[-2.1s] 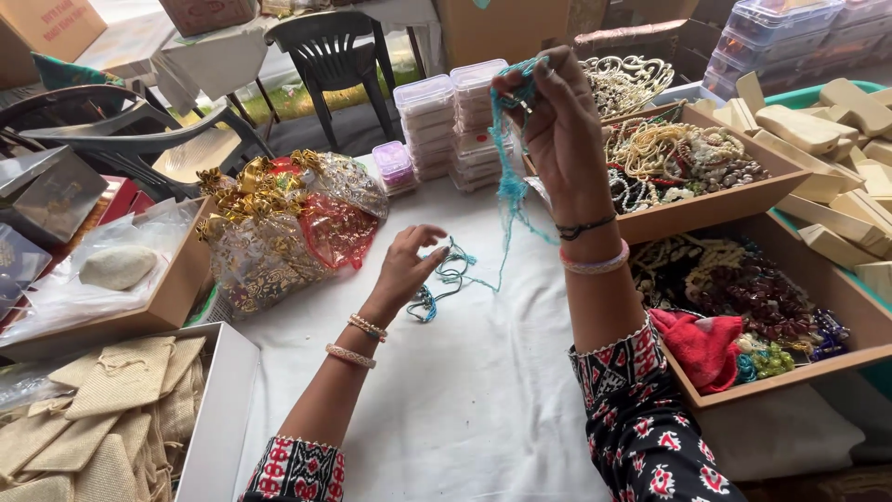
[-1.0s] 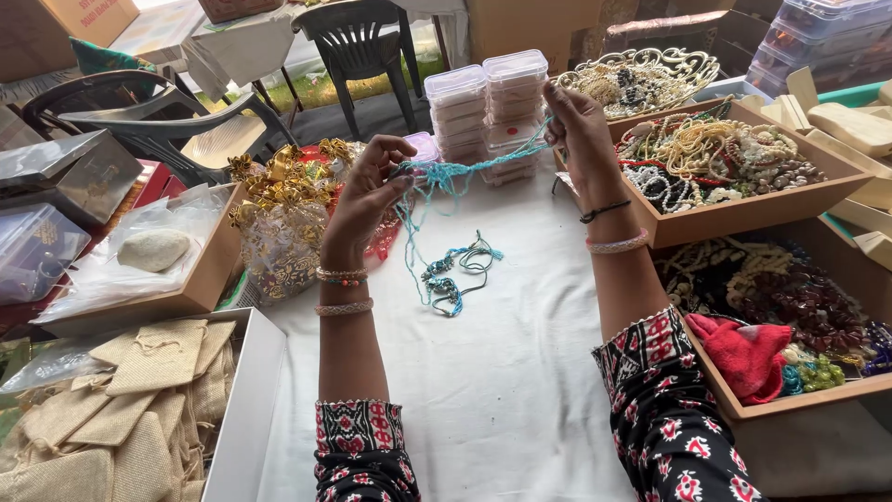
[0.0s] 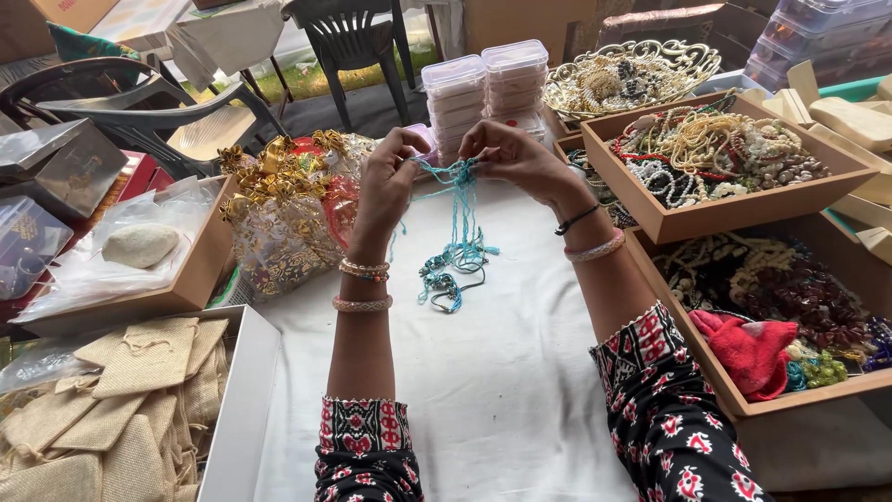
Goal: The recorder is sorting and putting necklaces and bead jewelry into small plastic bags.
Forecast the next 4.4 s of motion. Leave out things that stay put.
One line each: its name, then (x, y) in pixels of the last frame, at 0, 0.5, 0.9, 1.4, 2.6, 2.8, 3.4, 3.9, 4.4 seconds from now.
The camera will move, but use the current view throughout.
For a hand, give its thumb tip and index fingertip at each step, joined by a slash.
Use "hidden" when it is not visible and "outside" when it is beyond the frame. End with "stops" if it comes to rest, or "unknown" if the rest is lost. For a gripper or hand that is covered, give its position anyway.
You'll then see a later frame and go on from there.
turquoise multi-strand bead necklace: (459, 176) (447, 180) (445, 177) (436, 196) (465, 174) (474, 168) (467, 167) (460, 168) (458, 165)
left hand: (415, 162)/(426, 149) (401, 135)/(416, 145) (405, 134)/(414, 146) (402, 134)/(413, 141) (486, 188)/(477, 160) (449, 168)/(447, 162) (458, 178)/(450, 167) (462, 186)/(446, 173) (443, 151)/(444, 142)
right hand: (467, 175)/(459, 156) (478, 151)/(482, 136) (508, 119)/(504, 111) (469, 181)/(467, 178) (466, 179)/(455, 159) (477, 162)/(477, 145) (470, 163)/(467, 142) (471, 163)/(470, 144) (474, 200)/(468, 175)

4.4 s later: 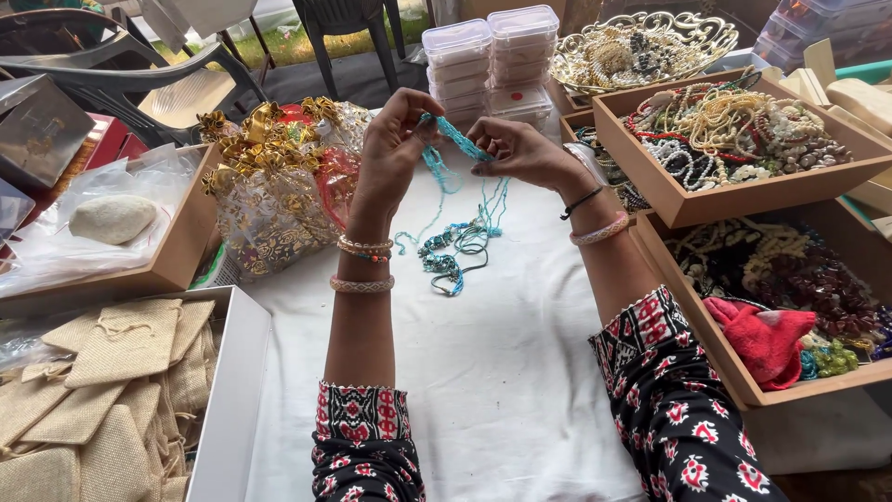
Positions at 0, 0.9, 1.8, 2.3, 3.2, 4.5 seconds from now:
turquoise multi-strand bead necklace: (454, 139) (454, 145) (504, 133) (513, 125) (454, 169) (487, 154)
left hand: (440, 123)/(441, 114) (421, 181)/(424, 166) (509, 212)/(506, 206) (477, 190)/(478, 161) (431, 154)/(425, 148) (461, 212)/(459, 187)
right hand: (470, 177)/(464, 150) (493, 121)/(490, 137) (533, 62)/(511, 76) (557, 54)/(529, 64) (484, 147)/(482, 162) (494, 136)/(486, 135)

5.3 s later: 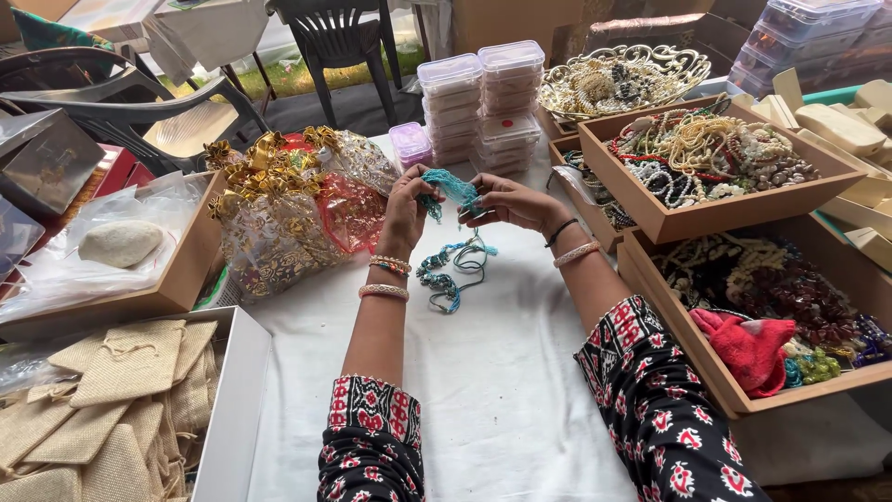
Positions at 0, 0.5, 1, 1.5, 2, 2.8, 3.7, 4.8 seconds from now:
turquoise multi-strand bead necklace: (452, 188) (459, 192) (496, 190) (517, 212) stops
blue and silver necklace with dark cord: (443, 280) (443, 280) (443, 280) (443, 280) (443, 280) (425, 279) stops
left hand: (430, 185)/(430, 174) (446, 188)/(445, 178) (457, 199)/(460, 189) (440, 199)/(444, 191) (424, 188)/(430, 178) (411, 257)/(404, 251) (410, 270)/(395, 268) (399, 253)/(393, 246)
right hand: (476, 195)/(468, 192) (470, 174)/(449, 182) (498, 185)/(497, 182) (515, 205)/(522, 195) (509, 205)/(510, 196) (467, 212)/(455, 205) (477, 189)/(478, 183) (503, 119)/(505, 127)

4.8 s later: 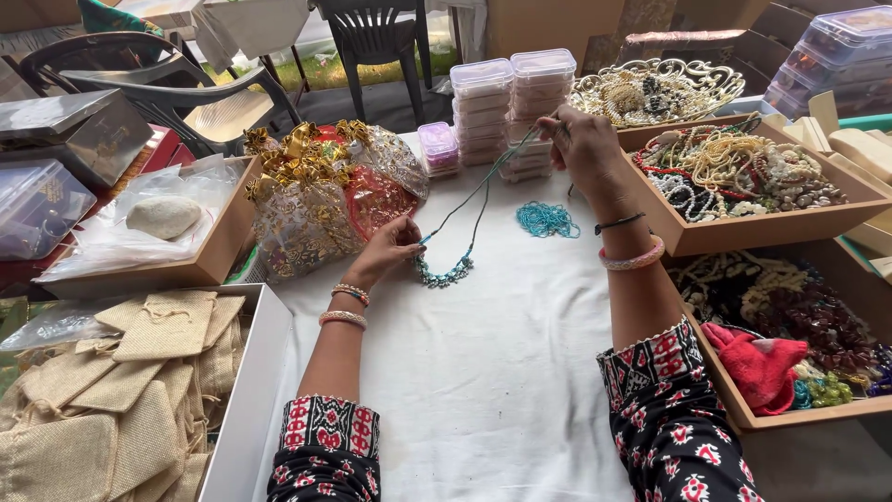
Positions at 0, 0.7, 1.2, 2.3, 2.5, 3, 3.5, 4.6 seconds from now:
blue and silver necklace with dark cord: (447, 271) (448, 255) (441, 265) (461, 285) (461, 282) (461, 283) (478, 287) (486, 285)
left hand: (424, 247)/(419, 240) (427, 233)/(424, 230) (434, 238)/(432, 238) (441, 253)/(439, 253) (433, 248)/(423, 242) (467, 199)/(468, 184) (512, 165)/(507, 160) (510, 168)/(498, 168)
right hand: (542, 120)/(544, 129) (567, 94)/(534, 106) (578, 87)/(543, 98) (531, 133)/(516, 151) (531, 144)/(515, 155) (505, 162)/(502, 157) (509, 161)/(511, 143) (511, 156)/(519, 139)

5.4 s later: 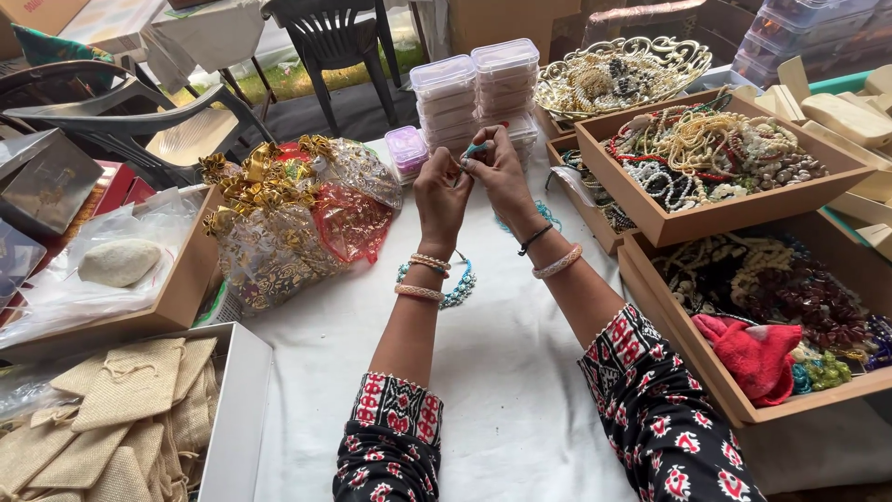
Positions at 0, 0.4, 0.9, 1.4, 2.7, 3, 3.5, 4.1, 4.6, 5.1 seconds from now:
blue and silver necklace with dark cord: (456, 293) (452, 294) (457, 296) (448, 296) (436, 293) (435, 293) (436, 291) (441, 283) (446, 269) (427, 294)
left hand: (471, 168)/(453, 172) (474, 170)/(474, 166) (473, 173)/(475, 177) (480, 218)/(479, 222) (429, 250)/(430, 242) (430, 251)/(431, 245) (428, 236)/(419, 230) (448, 271)/(444, 262) (448, 285)/(444, 249) (454, 282)/(445, 242)
right hand: (464, 160)/(475, 142) (468, 158)/(478, 138) (471, 148)/(485, 129) (533, 124)/(549, 110) (463, 190)/(461, 179) (447, 223)/(438, 214) (448, 268)/(444, 243) (454, 260)/(447, 247) (447, 234)/(449, 223) (442, 232)/(433, 220)

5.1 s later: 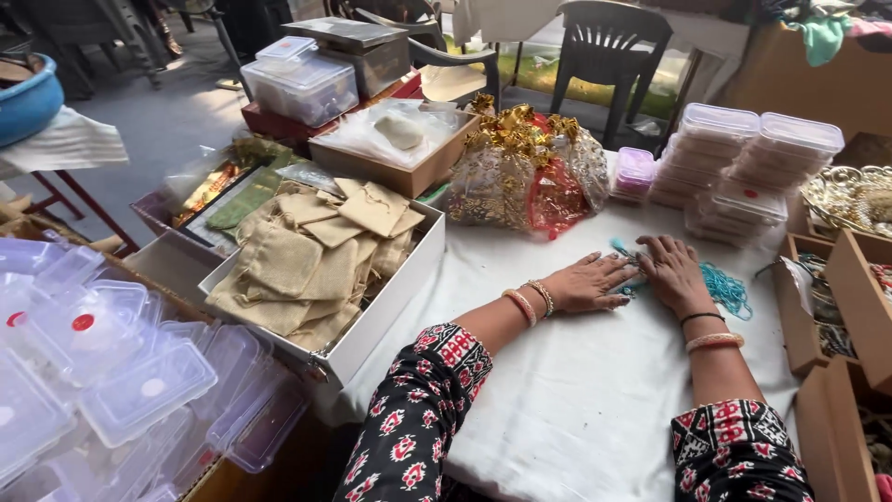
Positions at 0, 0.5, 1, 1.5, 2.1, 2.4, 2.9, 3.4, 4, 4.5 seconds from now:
left hand: (625, 304)/(637, 269) (572, 203)/(547, 201) (271, 139)/(265, 134) (378, 152)/(379, 142) (259, 123)/(263, 121) (176, 180)/(175, 164) (192, 183)/(191, 175) (204, 189)/(207, 181) (178, 167)/(176, 168) (186, 179)/(170, 171)
right hand: (640, 259)/(638, 245) (633, 272)/(638, 280) (636, 264)/(647, 288) (645, 257)/(660, 290) (652, 257)/(663, 291) (658, 261)/(669, 292) (671, 263)/(677, 294) stops

